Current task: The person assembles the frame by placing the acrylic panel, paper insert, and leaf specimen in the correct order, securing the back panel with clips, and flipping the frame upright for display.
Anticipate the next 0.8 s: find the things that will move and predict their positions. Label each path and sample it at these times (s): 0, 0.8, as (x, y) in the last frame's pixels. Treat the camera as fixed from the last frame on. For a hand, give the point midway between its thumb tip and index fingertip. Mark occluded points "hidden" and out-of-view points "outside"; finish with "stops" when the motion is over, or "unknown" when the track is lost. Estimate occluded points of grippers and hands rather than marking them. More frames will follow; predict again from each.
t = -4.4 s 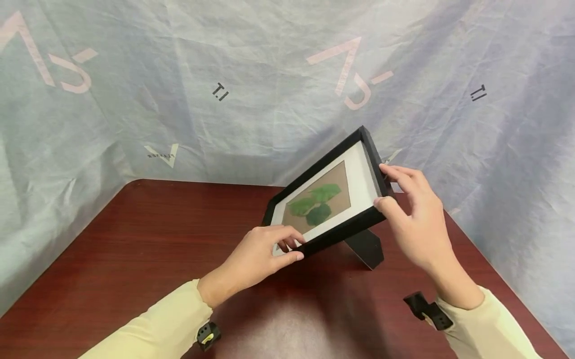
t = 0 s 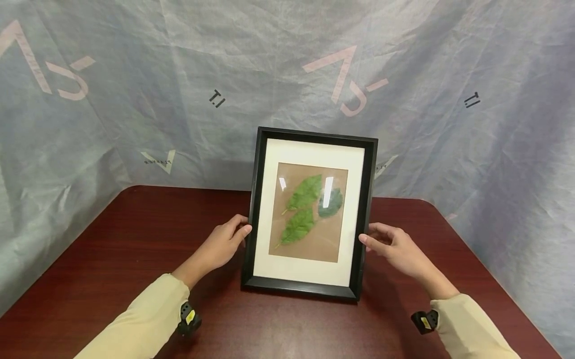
left hand: (254, 226) (254, 248)
right hand: (366, 233) (359, 262)

